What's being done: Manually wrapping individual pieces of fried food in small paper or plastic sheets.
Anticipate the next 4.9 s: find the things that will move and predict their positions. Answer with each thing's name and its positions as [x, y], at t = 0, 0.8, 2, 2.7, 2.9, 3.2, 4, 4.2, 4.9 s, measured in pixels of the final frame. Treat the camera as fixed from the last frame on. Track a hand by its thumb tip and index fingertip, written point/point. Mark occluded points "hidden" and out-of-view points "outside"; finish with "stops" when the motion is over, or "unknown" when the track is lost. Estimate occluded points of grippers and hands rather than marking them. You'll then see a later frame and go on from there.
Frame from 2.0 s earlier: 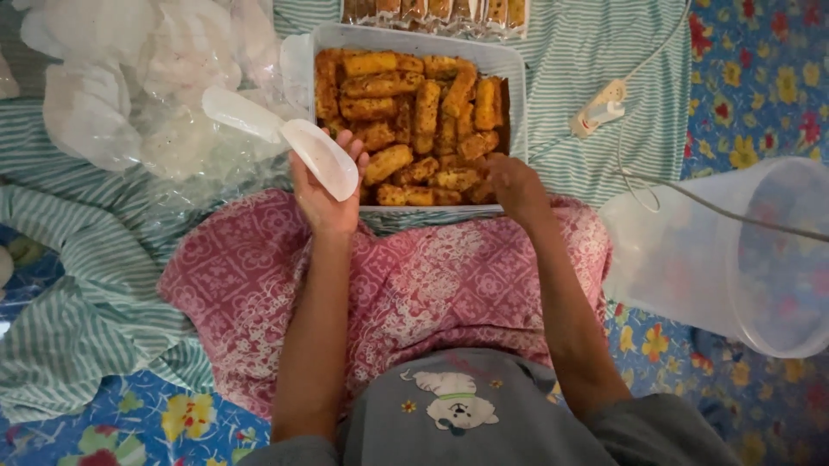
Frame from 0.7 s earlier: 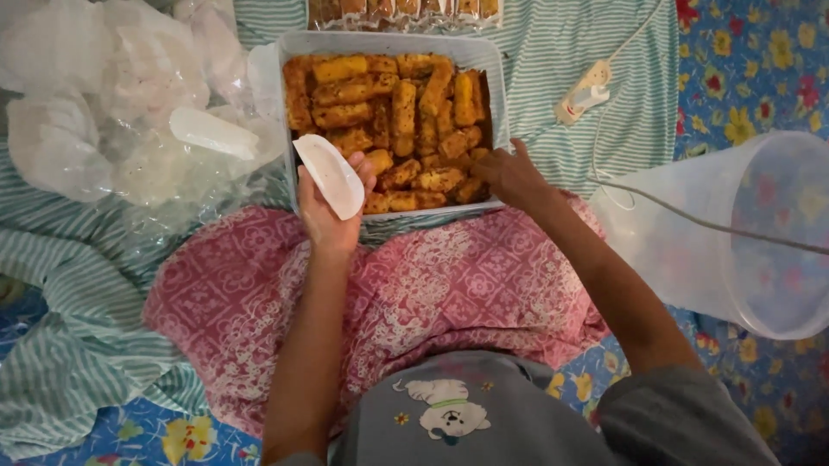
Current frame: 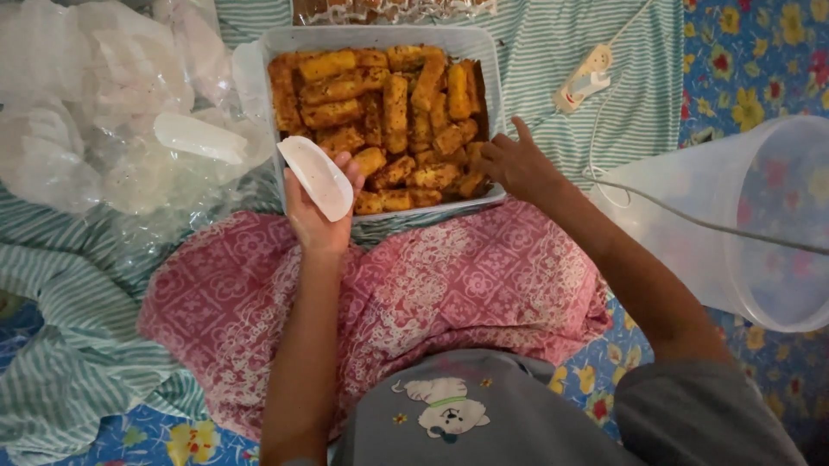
white oval paper liner: [316, 177] [316, 177] [313, 173] [322, 168] [320, 171] [332, 182] [394, 221] [394, 223] [407, 210]
fried food stick: [474, 175] [412, 172] [320, 185] [324, 178] [319, 180] [331, 185] [390, 223] [392, 223] [403, 207]
left hand: [282, 172]/[319, 148] [281, 171]/[316, 147] [287, 177]/[322, 164] [297, 178]/[328, 160] [297, 177]/[329, 158] [297, 170]/[340, 171] [376, 199]/[401, 219] [382, 198]/[404, 218] [415, 223]/[412, 211]
right hand: [497, 169]/[489, 162] [424, 195]/[423, 171] [323, 216]/[337, 173] [321, 207]/[335, 170] [320, 215]/[334, 176] [380, 178]/[385, 164] [414, 231]/[396, 174] [417, 229]/[402, 184] [420, 218]/[408, 184]

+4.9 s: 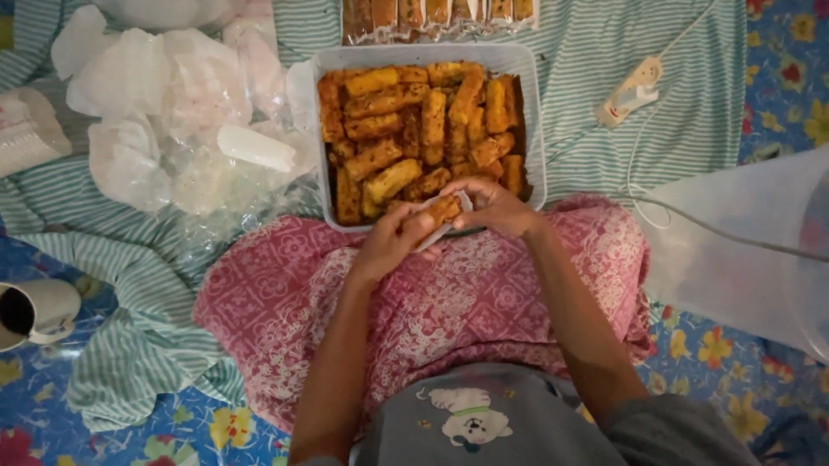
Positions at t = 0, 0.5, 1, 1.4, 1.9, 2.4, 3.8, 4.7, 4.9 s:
white oval paper liner: [442, 217] [429, 209] [404, 184] [384, 165] [380, 163] [378, 162] [372, 166] stops
fried food stick: [438, 215] [425, 210] [400, 186] [380, 165] [378, 163] [377, 162] [370, 167] stops
small stack of white paper liners: [256, 148] [256, 148] [256, 148] [256, 148] [256, 148] [256, 148] [256, 148] [174, 116] [149, 107]
small clear plastic bag: hidden hidden hidden hidden hidden hidden [230, 183] [150, 174] [148, 174]
left hand: [445, 231]/[445, 219] [428, 230]/[420, 193] [403, 200]/[389, 171] [384, 178]/[369, 155] [381, 176]/[367, 157] [384, 177]/[364, 156] [267, 193]/[242, 183] [194, 182]/[133, 174] [187, 195]/[173, 194]
right hand: [454, 227]/[444, 193] [440, 217]/[433, 181] [429, 183]/[422, 156] [463, 185]/[459, 165] [476, 195]/[471, 177] [480, 199]/[474, 182] [471, 203]/[467, 189] stops

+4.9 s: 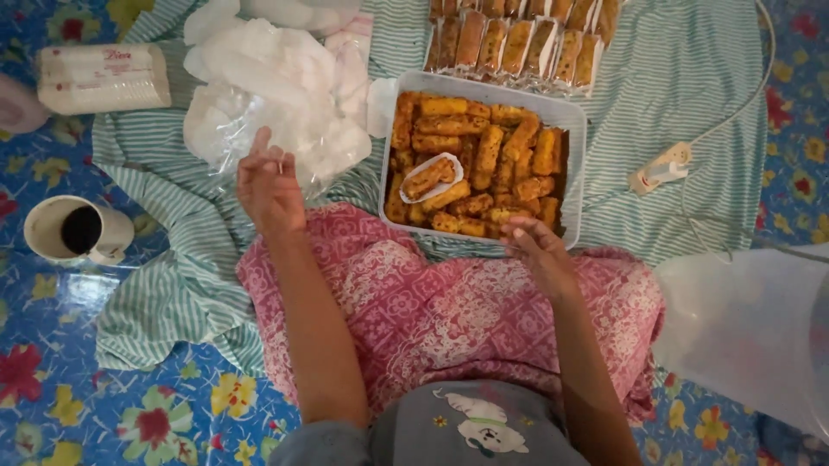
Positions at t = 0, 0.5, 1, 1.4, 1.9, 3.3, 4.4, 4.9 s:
small stack of white paper liners: [268, 82] [396, 154] stops
small clear plastic bag: [249, 136] [270, 171] [294, 177] [341, 176] [348, 183] [434, 210] [446, 213] [448, 214]
left hand: [272, 162]/[263, 158] [224, 175]/[226, 171] [257, 168]/[261, 162] [280, 155]/[285, 152] [277, 152]/[277, 154] [416, 194]/[410, 158] [423, 183]/[425, 176] [426, 185]/[428, 190]
right hand: [517, 231]/[512, 219] [513, 234]/[508, 219] [434, 204]/[434, 182] [387, 201]/[384, 194] [404, 206]/[401, 205] [461, 235]/[448, 203] [472, 232]/[468, 232] [474, 232]/[467, 237]

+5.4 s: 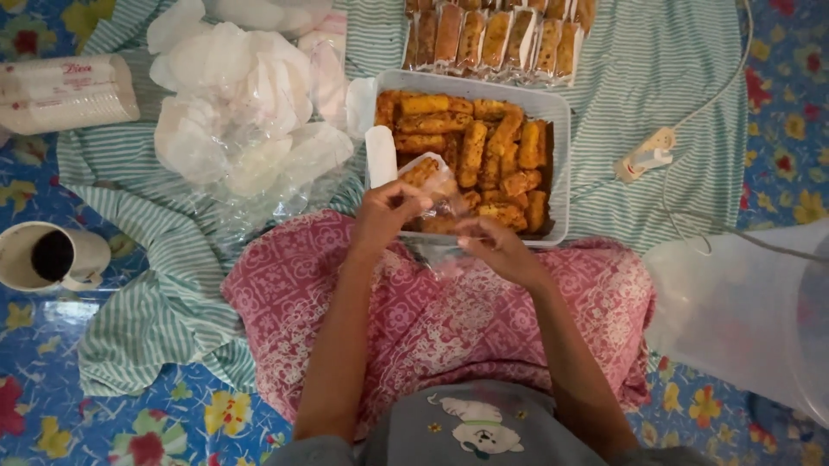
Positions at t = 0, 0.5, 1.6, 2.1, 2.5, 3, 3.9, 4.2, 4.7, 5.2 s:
small stack of white paper liners: [381, 157] [381, 157] [381, 157] [381, 157] [381, 157] [381, 157] [381, 157] [385, 162] [327, 145] [334, 173]
small clear plastic bag: [440, 227] [440, 224] [440, 230] [432, 237] [438, 239] [435, 242] [438, 224] [454, 216] [470, 218] [467, 232]
left hand: [421, 209]/[421, 205] [436, 208]/[435, 213] [438, 208]/[437, 212] [437, 215]/[430, 215] [448, 226]/[440, 223] [445, 218]/[430, 230] [419, 189]/[409, 191] [391, 178]/[363, 167] [339, 167]/[304, 154] [419, 197]/[415, 187]
right hand: [454, 243]/[448, 232] [463, 220]/[465, 197] [463, 214]/[468, 214] [459, 216]/[461, 216] [456, 224]/[454, 218] [448, 232]/[453, 205] [456, 231]/[462, 225] [477, 223]/[481, 219] [504, 224]/[505, 219] [500, 226]/[489, 221]

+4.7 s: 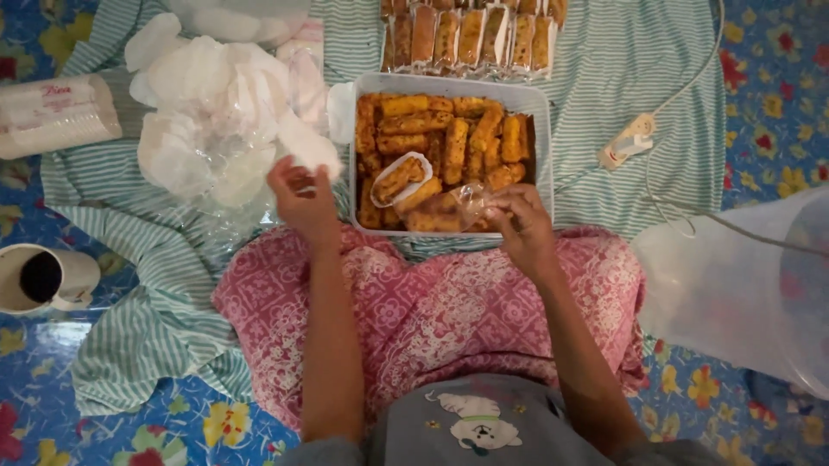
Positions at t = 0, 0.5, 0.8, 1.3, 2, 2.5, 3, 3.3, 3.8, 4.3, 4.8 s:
small stack of white paper liners: [310, 145] [317, 170] stops
small clear plastic bag: [453, 207] [451, 221] [457, 216] [459, 215] [452, 230] [474, 212] [501, 197] [512, 198] [510, 204] [505, 207] [499, 199]
left hand: [323, 166]/[288, 155] [401, 189]/[397, 179] [457, 217]/[452, 201] [442, 204]/[443, 184] [433, 217]/[444, 209] [445, 217]/[440, 187] [470, 234]/[468, 205] [488, 229]/[482, 195] [487, 227]/[486, 218] [490, 231]/[482, 190] [485, 213]/[481, 206]
right hand: [487, 211]/[488, 206] [483, 213]/[472, 209] [473, 221]/[466, 221] [482, 212]/[476, 206] [467, 215]/[461, 207] [434, 236]/[447, 209] [540, 187]/[494, 161] [534, 185]/[517, 173] [529, 187]/[509, 181] [530, 189]/[502, 181] [506, 191]/[484, 187]

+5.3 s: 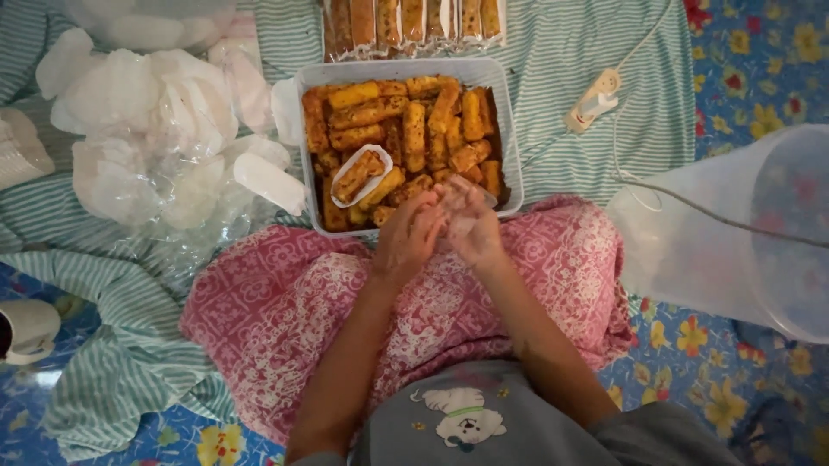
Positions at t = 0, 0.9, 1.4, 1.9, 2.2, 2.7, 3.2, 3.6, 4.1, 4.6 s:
white oval paper liner: [361, 175] [361, 175] [361, 175] [361, 175] [360, 174] [361, 169] [362, 169] [369, 181] [456, 249] [466, 247]
fried food stick: [359, 176] [359, 176] [359, 176] [359, 176] [358, 174] [359, 169] [359, 171] [365, 184] [449, 250] [460, 250]
small clear plastic bag: [469, 207] [471, 202] [462, 206] [475, 193] [476, 194] [477, 196] [479, 201] [484, 203] [500, 199] [501, 198]
left hand: [444, 216]/[437, 203] [437, 221]/[445, 216] [432, 213]/[435, 198] [377, 194]/[348, 161] [368, 197]/[336, 160] [362, 187]/[340, 161] [363, 185]/[342, 167] [366, 201]/[354, 182] [459, 279]/[445, 250] [470, 274]/[459, 246]
right hand: [477, 185]/[456, 175] [473, 182]/[451, 176] [465, 182]/[451, 178] [481, 168]/[463, 166] [483, 168]/[466, 166] [488, 173]/[471, 168] [494, 178]/[472, 170] [503, 180]/[481, 170] [514, 188]/[491, 168] [517, 188]/[491, 170]

